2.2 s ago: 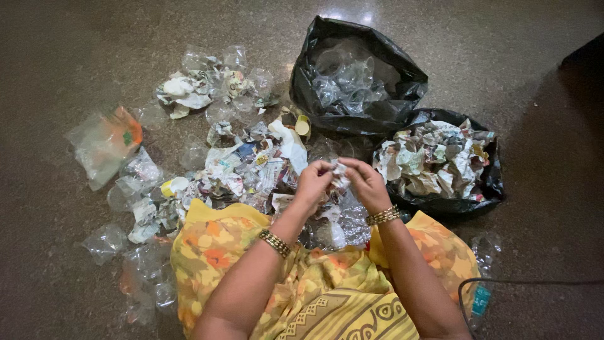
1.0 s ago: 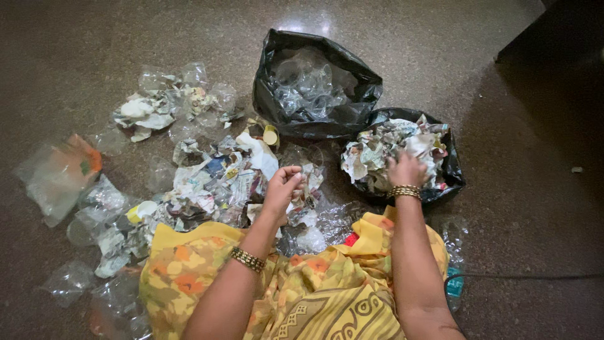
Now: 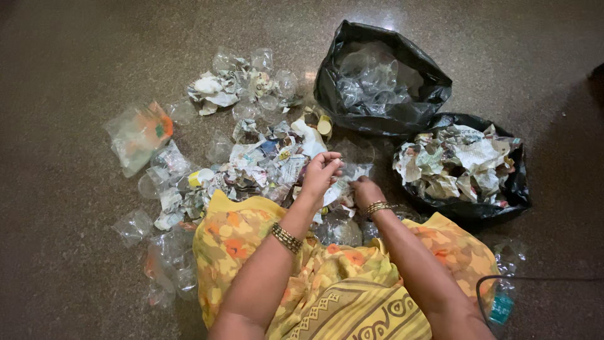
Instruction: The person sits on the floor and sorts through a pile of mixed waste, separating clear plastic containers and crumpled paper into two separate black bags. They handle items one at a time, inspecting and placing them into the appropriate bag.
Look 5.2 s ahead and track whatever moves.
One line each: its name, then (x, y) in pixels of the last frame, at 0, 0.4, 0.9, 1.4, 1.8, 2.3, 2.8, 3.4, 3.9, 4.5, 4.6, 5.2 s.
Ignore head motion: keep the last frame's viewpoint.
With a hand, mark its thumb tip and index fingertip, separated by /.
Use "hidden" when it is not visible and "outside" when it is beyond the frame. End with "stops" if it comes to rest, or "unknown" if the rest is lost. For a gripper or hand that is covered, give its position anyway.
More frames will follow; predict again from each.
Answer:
crumpled newspaper piece with yellow patch: (347, 183) (356, 174) (342, 145) (358, 156) (359, 163) (355, 181) (355, 178) (349, 175) (358, 172) (338, 163) (340, 165) (357, 174)
left hand: (337, 162)/(338, 156) (350, 166)/(338, 157) (332, 158)/(331, 148) (348, 166)/(355, 158) (348, 165)/(353, 163) (342, 169)/(352, 161) (357, 171)/(352, 157) (348, 173)/(343, 153) (365, 182)/(359, 160) (340, 158)/(341, 147) (338, 161)/(341, 151) (362, 176)/(347, 157)
right hand: (356, 191)/(349, 184) (371, 184)/(369, 180) (351, 185)/(363, 154) (368, 172)/(366, 153) (373, 172)/(367, 157) (362, 174)/(361, 160) (359, 179)/(356, 170) (344, 192)/(348, 156) (365, 171)/(362, 158) (339, 184)/(348, 152) (340, 186)/(349, 152) (359, 176)/(357, 160)

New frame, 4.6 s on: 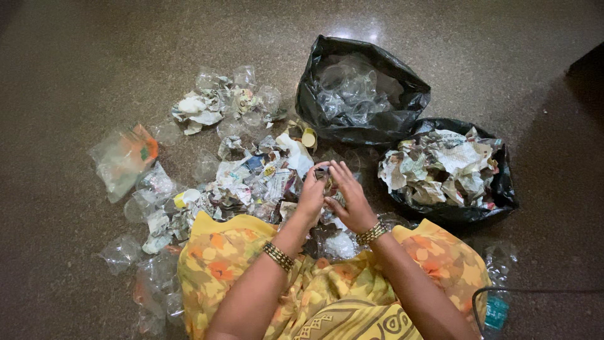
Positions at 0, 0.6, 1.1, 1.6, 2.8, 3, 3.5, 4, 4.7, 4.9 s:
crumpled newspaper piece with yellow patch: (326, 179) (343, 187) (329, 176) (337, 184) (341, 181) (346, 179) (335, 178) (339, 177) (339, 181) (341, 175)
left hand: (326, 175)/(327, 164) (348, 189)/(335, 169) (332, 175)/(329, 159) (340, 188)/(336, 170) (338, 185)/(333, 174) (349, 187)/(340, 171) (335, 182)/(333, 164) (348, 187)/(330, 163) (344, 186)/(326, 161) (344, 181)/(331, 162)
right hand: (327, 200)/(332, 166) (345, 189)/(342, 174) (329, 200)/(336, 167) (339, 196)/(338, 173) (343, 192)/(346, 173) (352, 183)/(355, 176) (336, 200)/(338, 169) (346, 192)/(351, 184) stops

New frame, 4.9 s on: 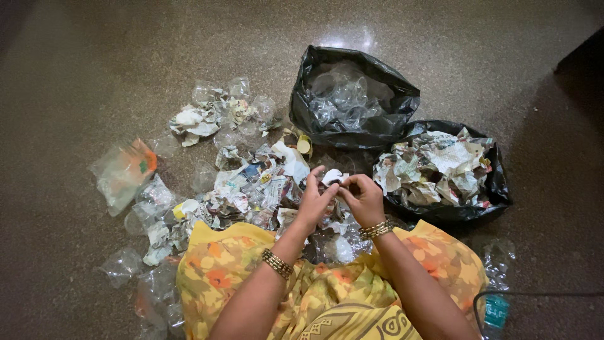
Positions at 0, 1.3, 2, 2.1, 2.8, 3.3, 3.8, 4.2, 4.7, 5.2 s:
crumpled newspaper piece with yellow patch: (333, 178) (330, 184) (449, 154) (450, 152) hidden hidden (437, 151) stops
clear plastic cup: hidden hidden hidden hidden hidden (355, 167) (360, 174) (336, 196) (337, 187) (341, 184)
left hand: (337, 184)/(324, 165) (329, 184)/(326, 178) (357, 186)/(358, 186) (365, 185)/(362, 186) (385, 190)/(377, 197) (369, 175)/(364, 169) (352, 180)/(352, 176) (328, 206)/(328, 208) (339, 194)/(321, 168) (339, 191)/(328, 173)
right hand: (340, 190)/(346, 185) (333, 198)/(334, 184) (431, 163)/(440, 155) (416, 163)/(434, 153) (395, 183)/(409, 164) (405, 182)/(431, 153) (404, 175)/(420, 149) (344, 215)/(344, 173) (341, 197)/(345, 170) (347, 182)/(351, 180)

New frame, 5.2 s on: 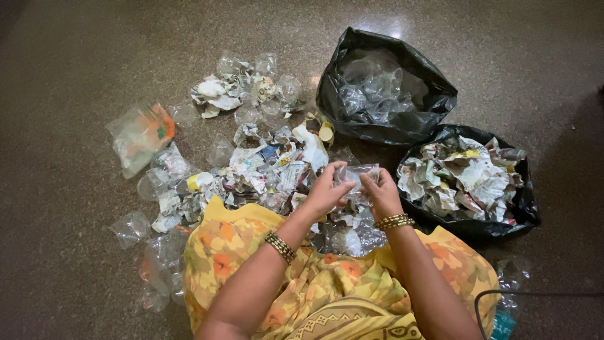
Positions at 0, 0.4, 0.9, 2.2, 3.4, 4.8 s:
left hand: (355, 184)/(346, 164) (345, 180)/(340, 159) (348, 180)/(339, 165) (343, 182)/(340, 164) (339, 184)/(331, 162) (340, 178)/(325, 155)
right hand: (364, 175)/(367, 174) (361, 185)/(364, 162) (364, 183)/(369, 178) (360, 189)/(361, 165) (352, 193)/(363, 158) (358, 186)/(358, 181)

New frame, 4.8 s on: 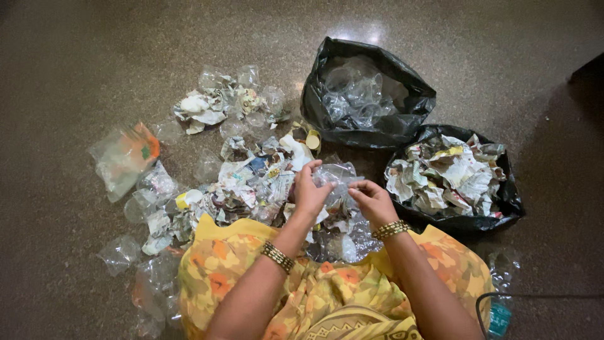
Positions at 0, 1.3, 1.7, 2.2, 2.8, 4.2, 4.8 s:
clear plastic cup: (338, 181) (389, 89) (394, 86) stops
clear plastic cup: hidden hidden (363, 120) (345, 173) (344, 167) (341, 184) (340, 187)
left hand: (334, 185)/(317, 163) (335, 172)/(322, 157) (334, 171)/(321, 157) (321, 166)/(308, 154) (323, 171)/(311, 161) (334, 187)/(330, 173) (334, 184)/(330, 171)
right hand: (352, 191)/(351, 186) (394, 102)/(393, 101) (369, 121)/(373, 111) (361, 174)/(358, 165) (354, 182)/(349, 175) (357, 188)/(357, 170) (359, 182)/(357, 177)

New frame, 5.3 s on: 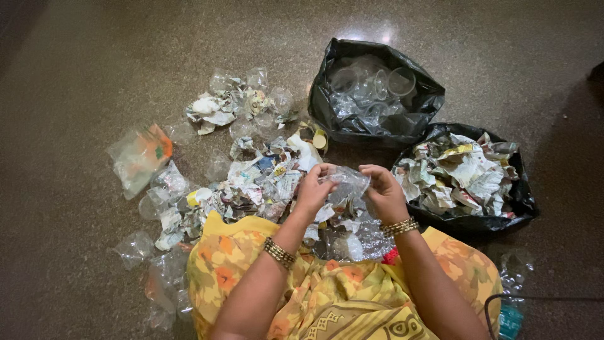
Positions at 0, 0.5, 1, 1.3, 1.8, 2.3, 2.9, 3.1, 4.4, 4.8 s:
left hand: (336, 181)/(334, 167) (331, 174)/(331, 166) (332, 176)/(328, 162) (339, 181)/(336, 165) (346, 185)/(343, 169) (341, 184)/(338, 166) (343, 185)/(338, 173) (342, 182)/(338, 174) (346, 185)/(343, 171) (331, 172)/(344, 176)
right hand: (360, 185)/(363, 172) (369, 190)/(357, 176) (363, 182)/(360, 164) (364, 185)/(367, 162) (370, 182)/(369, 169) (364, 192)/(367, 166) (365, 189)/(369, 179) (363, 191)/(369, 178) (369, 185)/(370, 179) (363, 197)/(358, 176)

